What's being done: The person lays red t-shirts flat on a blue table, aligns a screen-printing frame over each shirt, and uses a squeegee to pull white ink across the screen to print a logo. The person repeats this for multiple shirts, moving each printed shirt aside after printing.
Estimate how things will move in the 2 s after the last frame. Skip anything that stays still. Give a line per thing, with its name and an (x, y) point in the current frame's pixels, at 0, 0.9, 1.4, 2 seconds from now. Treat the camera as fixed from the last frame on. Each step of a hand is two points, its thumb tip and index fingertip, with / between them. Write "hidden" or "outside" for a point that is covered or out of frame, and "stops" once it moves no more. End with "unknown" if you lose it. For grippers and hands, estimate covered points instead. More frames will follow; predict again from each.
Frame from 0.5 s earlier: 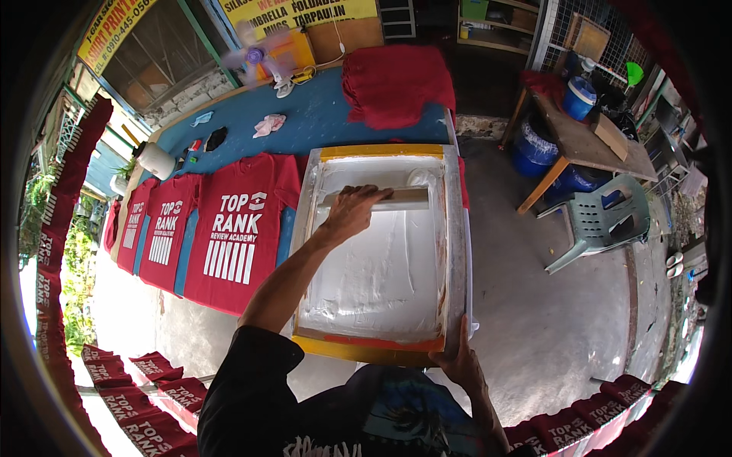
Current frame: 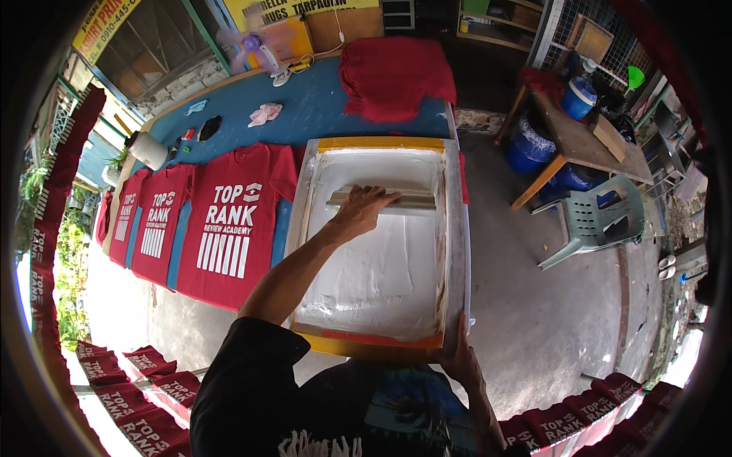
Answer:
ink-covered wooden squeegee: (383, 201) (372, 312) (372, 317) hidden
yellow-edged screen-printing frame: (379, 246) (373, 235) (375, 238) (342, 238)
left hand: (371, 210)/(397, 195) (367, 342)/(387, 318) (269, 313)/(270, 309) (282, 296)/(286, 289)
right hand: (429, 353)/(467, 314) (441, 350)/(467, 304) (437, 349)/(446, 332) (196, 300)/(194, 286)

